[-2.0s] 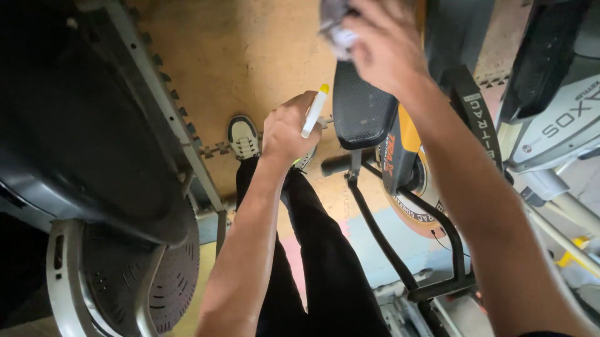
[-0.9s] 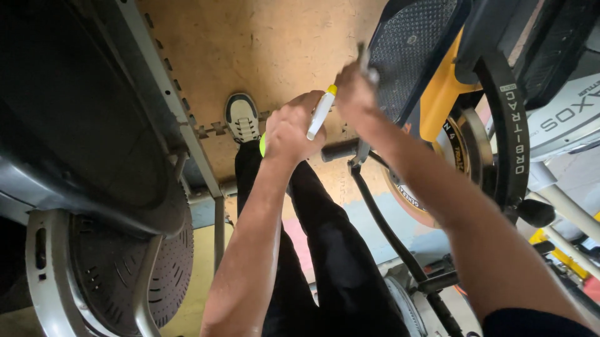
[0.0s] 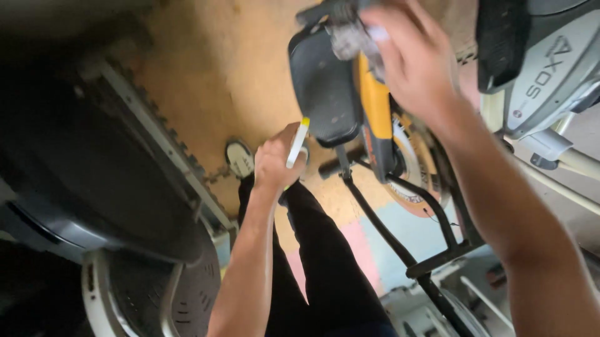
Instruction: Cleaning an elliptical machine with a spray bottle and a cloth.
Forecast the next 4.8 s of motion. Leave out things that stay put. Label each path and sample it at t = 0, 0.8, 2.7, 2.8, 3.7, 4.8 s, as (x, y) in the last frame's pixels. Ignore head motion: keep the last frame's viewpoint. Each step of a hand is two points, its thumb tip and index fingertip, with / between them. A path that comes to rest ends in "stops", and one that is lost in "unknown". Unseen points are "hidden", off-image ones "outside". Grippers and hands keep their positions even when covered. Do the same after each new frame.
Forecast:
green spray bottle with white and yellow nozzle: (296, 148) (439, 103) (318, 19) (312, 22) (263, 28) (285, 49)
gray cleaning cloth: (354, 37) (441, 89) hidden hidden outside (338, 35)
left hand: (299, 149)/(302, 121) (439, 111)/(467, 53) (330, 13)/outside (323, 17)/outside (267, 21)/(268, 8) (284, 48)/(287, 35)
right hand: (380, 34)/(373, 21) (437, 96)/(453, 68) outside unknown

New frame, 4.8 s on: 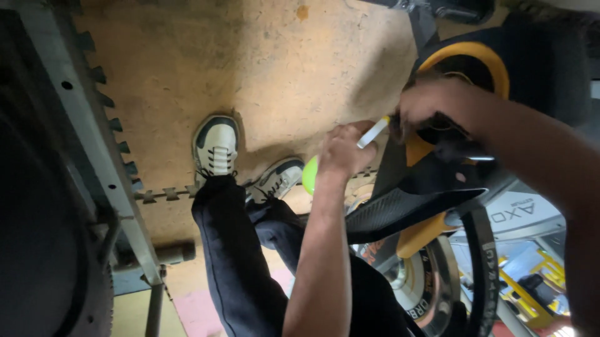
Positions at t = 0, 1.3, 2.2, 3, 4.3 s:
green spray bottle with white and yellow nozzle: (366, 139) (486, 327) outside outside outside
gray cleaning cloth: (397, 124) (474, 199) outside outside outside
left hand: (369, 142)/(375, 123) (490, 327)/(506, 297) outside outside outside
right hand: (409, 115)/(406, 113) (456, 227)/(477, 204) outside outside outside

